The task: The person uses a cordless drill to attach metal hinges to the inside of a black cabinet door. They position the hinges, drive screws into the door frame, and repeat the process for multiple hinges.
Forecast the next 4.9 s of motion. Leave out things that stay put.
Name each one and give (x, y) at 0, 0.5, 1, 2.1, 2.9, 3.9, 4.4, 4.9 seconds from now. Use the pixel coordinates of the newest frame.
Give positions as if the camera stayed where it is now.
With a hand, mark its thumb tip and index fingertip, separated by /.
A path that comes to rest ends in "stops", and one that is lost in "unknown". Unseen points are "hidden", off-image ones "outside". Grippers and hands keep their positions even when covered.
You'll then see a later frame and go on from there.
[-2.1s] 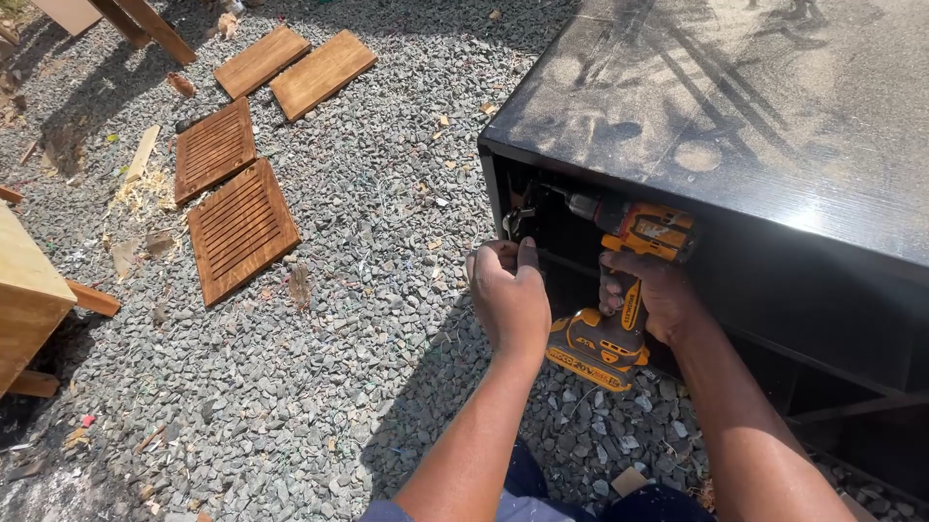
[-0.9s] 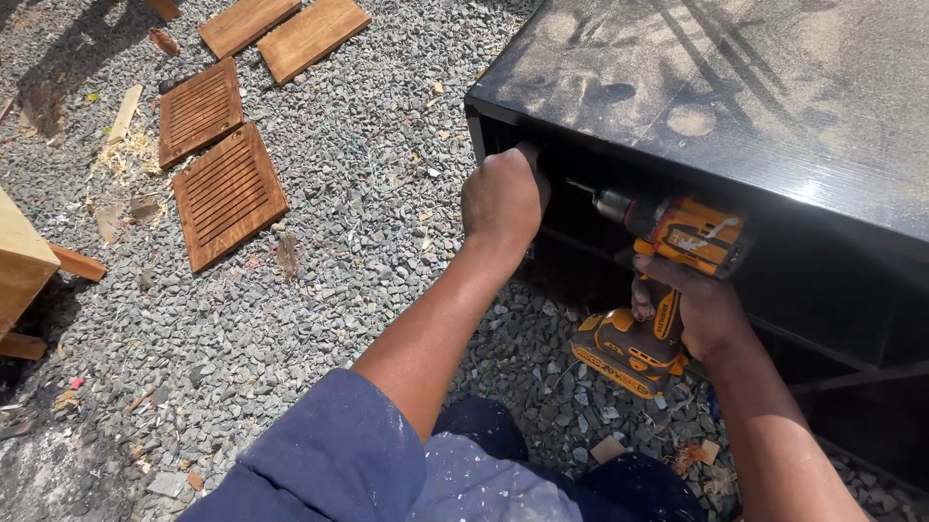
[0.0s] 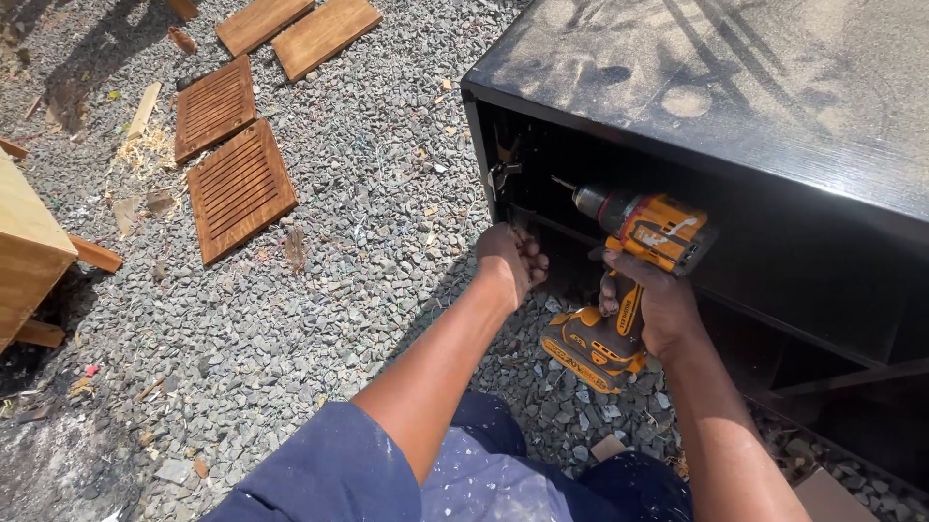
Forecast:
orange and black cordless drill: (627, 290) (598, 273) (584, 270) (572, 269) (585, 270) (595, 274) (596, 276) (594, 266)
silver metal cabinet hinge: (501, 174) (501, 174) (501, 174) (498, 174) (500, 170) (483, 170) stops
left hand: (518, 238)/(525, 238) (523, 195)/(521, 202) (520, 187)/(522, 191) (522, 174)/(527, 175) (522, 159)/(521, 199) (505, 163)/(511, 202) (508, 152)/(513, 184) (517, 198)/(522, 200)
right hand: (611, 252)/(596, 258) (583, 233)/(570, 237) (582, 230)/(562, 242) (579, 225)/(556, 232) (585, 222)/(563, 230) (597, 221)/(573, 227) (601, 220)/(581, 229) (590, 209)/(580, 223)

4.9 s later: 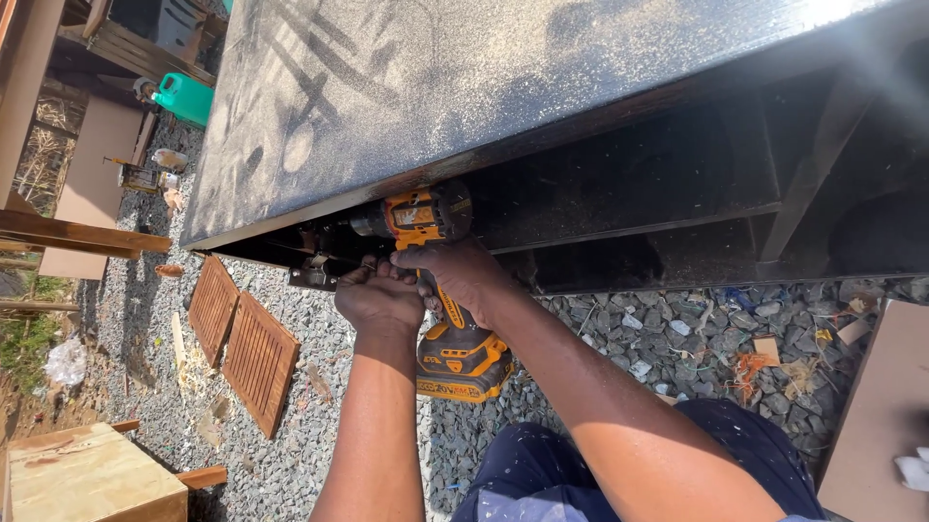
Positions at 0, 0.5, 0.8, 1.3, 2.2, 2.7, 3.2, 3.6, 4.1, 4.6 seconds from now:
orange and black cordless drill: (444, 293) (447, 300) (449, 302) (453, 303) (489, 327) (558, 373) (566, 425) (611, 447) outside outside
left hand: (365, 268)/(371, 266) (353, 248)/(358, 256) (346, 241)/(358, 262) (340, 236)/(358, 259) (319, 291)/(356, 300) (451, 331)/(447, 333) (478, 370)/(487, 384) (535, 364)/(538, 354) (777, 334)/(808, 353) (831, 199)/(814, 191)
right hand: (392, 253)/(403, 265) (395, 252)/(407, 263) (399, 252)/(407, 264) (403, 253)/(410, 260) (441, 294)/(449, 295) (505, 351)/(515, 327) (519, 395)/(536, 381) (565, 404)/(588, 428) outside outside

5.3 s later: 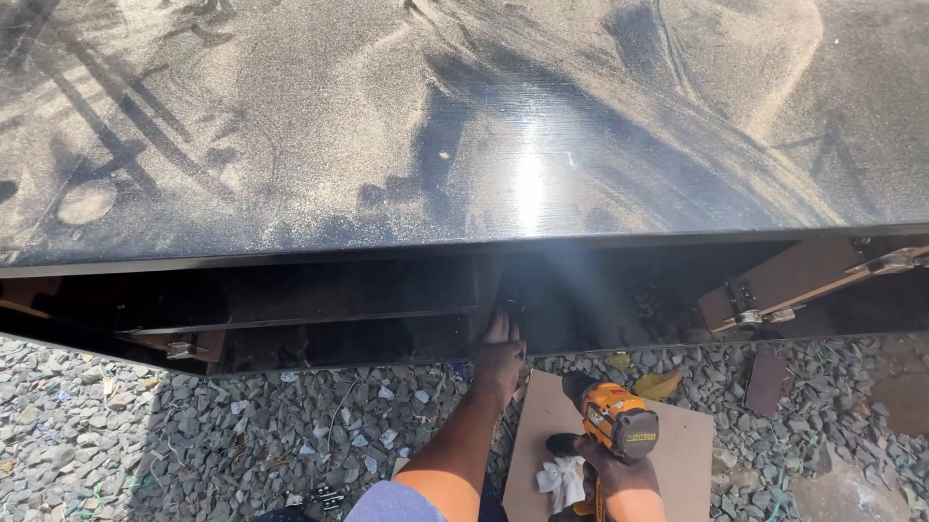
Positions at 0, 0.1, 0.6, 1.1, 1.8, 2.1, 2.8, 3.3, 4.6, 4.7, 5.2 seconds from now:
orange and black cordless drill: (610, 449) (603, 446) (485, 457) (440, 456) (454, 449) stops
silver metal cabinet hinge: (328, 500) (328, 500) (328, 500) (314, 473) (370, 470) (480, 474) (432, 519) (518, 521) outside outside outside
left hand: (522, 349)/(498, 313) (507, 363)/(496, 328) (307, 443)/(318, 434) (296, 475)/(308, 471) (368, 426)/(389, 432) (468, 438)/(472, 440) (428, 493)/(427, 482) (530, 505)/(499, 472) outside outside outside
right hand: (578, 441)/(590, 432) (575, 443)/(586, 437) (444, 460)/(448, 455) (402, 489)/(399, 427) (465, 446)/(461, 428) (563, 516)/(563, 509) outside outside outside outside outside

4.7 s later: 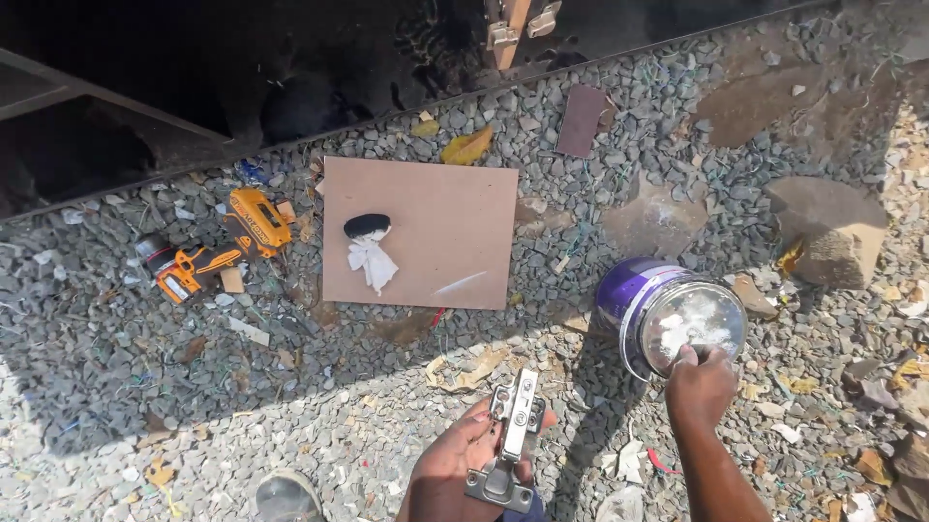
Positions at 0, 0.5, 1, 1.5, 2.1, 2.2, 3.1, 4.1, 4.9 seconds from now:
silver metal cabinet hinge: (511, 439) (339, 460) outside outside outside outside outside outside outside
gold screwdriver bit: hidden (412, 411) outside outside outside outside outside outside outside
left hand: (491, 419)/(508, 394) (283, 458)/(354, 395) outside outside outside outside outside outside outside
right hand: (687, 351)/(690, 353) (412, 412)/(431, 396) outside outside outside outside outside outside outside

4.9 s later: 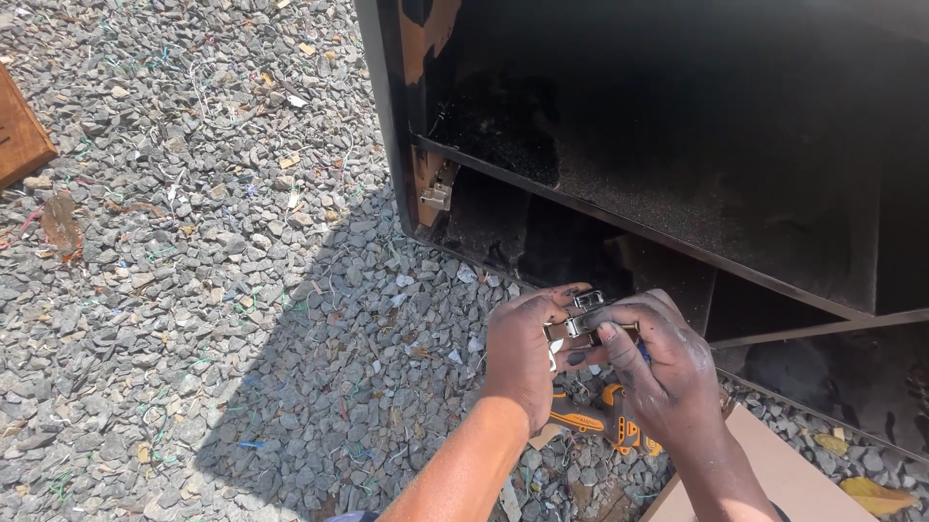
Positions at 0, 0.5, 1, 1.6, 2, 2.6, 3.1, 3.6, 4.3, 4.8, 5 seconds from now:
orange and black cordless drill: (585, 418) (585, 418) (585, 418) (585, 418) (585, 418) (585, 418) (566, 408) stops
silver metal cabinet hinge: (572, 325) (575, 325) (608, 367) (851, 375) (840, 383) stops
gold screwdriver bit: (624, 326) (630, 325) hidden hidden hidden (752, 455) (766, 461) (762, 458) (760, 467) (794, 487) (780, 482)
left hand: (563, 317)/(589, 289) (566, 318)/(591, 292) (602, 306)/(614, 346) (696, 435)/(689, 449) (605, 381)/(606, 398) (540, 374)/(524, 362) (520, 398)/(493, 380) (525, 397)/(494, 382) (540, 411)/(500, 379) (536, 420)/(489, 369) (536, 421)/(494, 377)
right hand: (604, 327)/(592, 324) (609, 324)/(592, 327) (622, 389)/(626, 349) (837, 384)/(835, 391) (769, 443)/(763, 427) (746, 455)/(752, 453) (759, 456)/(752, 471) (747, 450)/(764, 472) (749, 461)/(778, 467) (778, 479)/(786, 482) (755, 467)/(753, 457)

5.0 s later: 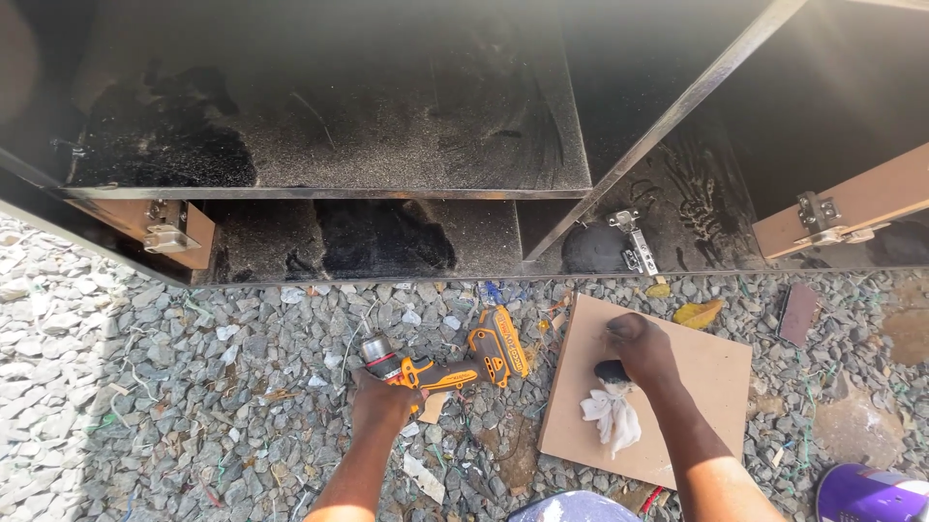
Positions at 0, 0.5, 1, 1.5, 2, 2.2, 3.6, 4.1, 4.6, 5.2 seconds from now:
orange and black cordless drill: (443, 373) (443, 373) (446, 361) (351, 336) (311, 318) (311, 314) (310, 322) (331, 325) stops
gold screwdriver bit: (630, 342) (599, 348) (596, 352) (596, 352) hidden hidden hidden hidden hidden hidden
left hand: (422, 397)/(369, 377) (425, 394)/(353, 371) (428, 378)/(385, 379) (197, 225)/(180, 279) (193, 240)/(199, 273) (197, 246)/(201, 280) (194, 278)/(193, 298) (150, 256)/(156, 228) (145, 241)/(155, 257) (175, 237)/(172, 244)
right hand: (612, 339)/(610, 331) (595, 327)/(612, 329) (466, 386)/(442, 351) (328, 315)/(338, 328) (270, 271)/(292, 292) (267, 269)/(294, 288) (253, 270)/(267, 278) (268, 269)/(284, 277) (269, 274)/(288, 283) (272, 272)/(287, 286)

